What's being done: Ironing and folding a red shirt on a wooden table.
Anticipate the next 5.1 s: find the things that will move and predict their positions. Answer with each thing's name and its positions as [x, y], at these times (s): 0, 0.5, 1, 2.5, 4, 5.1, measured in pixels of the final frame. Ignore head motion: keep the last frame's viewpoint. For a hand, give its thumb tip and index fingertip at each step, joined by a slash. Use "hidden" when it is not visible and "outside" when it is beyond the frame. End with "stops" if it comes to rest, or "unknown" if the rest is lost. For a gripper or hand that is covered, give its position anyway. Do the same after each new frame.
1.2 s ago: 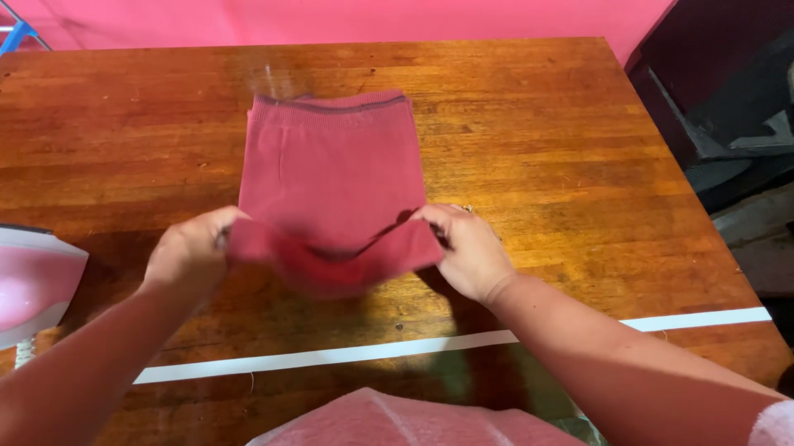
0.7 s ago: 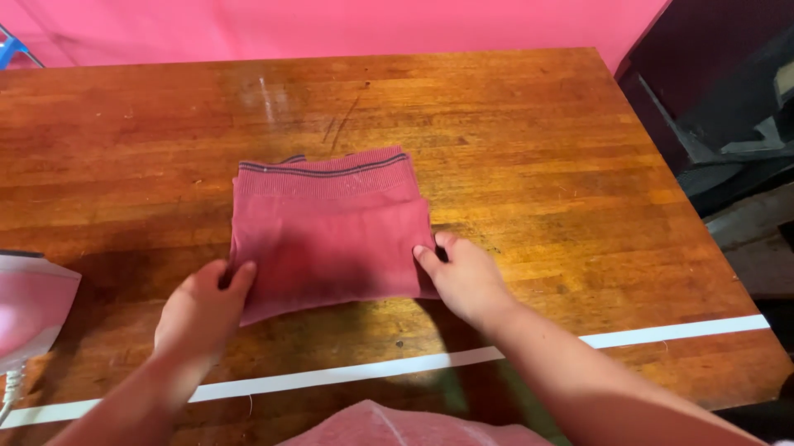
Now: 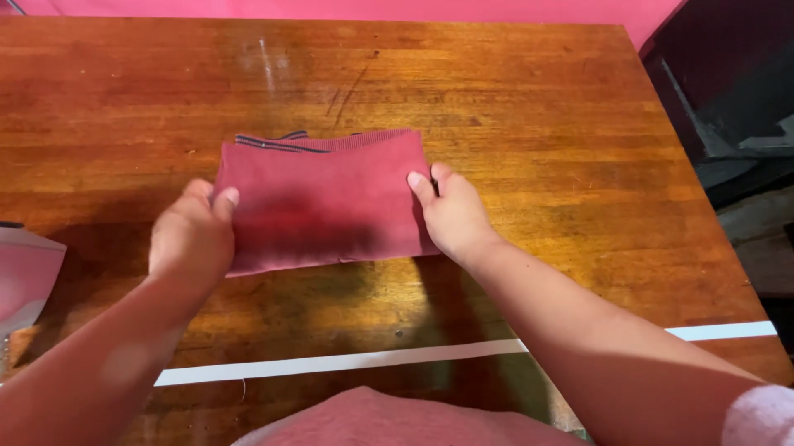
red shirt: [326, 202] [328, 208] [332, 216] [293, 198] [101, 98] [56, 86]
left hand: [231, 191]/[217, 202] [244, 201]/[221, 209] [225, 248]/[199, 214] outside [174, 169]/[123, 137] [141, 136]/[89, 106]
right hand: [412, 175]/[417, 177] [412, 190]/[427, 194] [414, 227]/[430, 173] outside [183, 176]/[177, 122] [190, 196]/[168, 152]

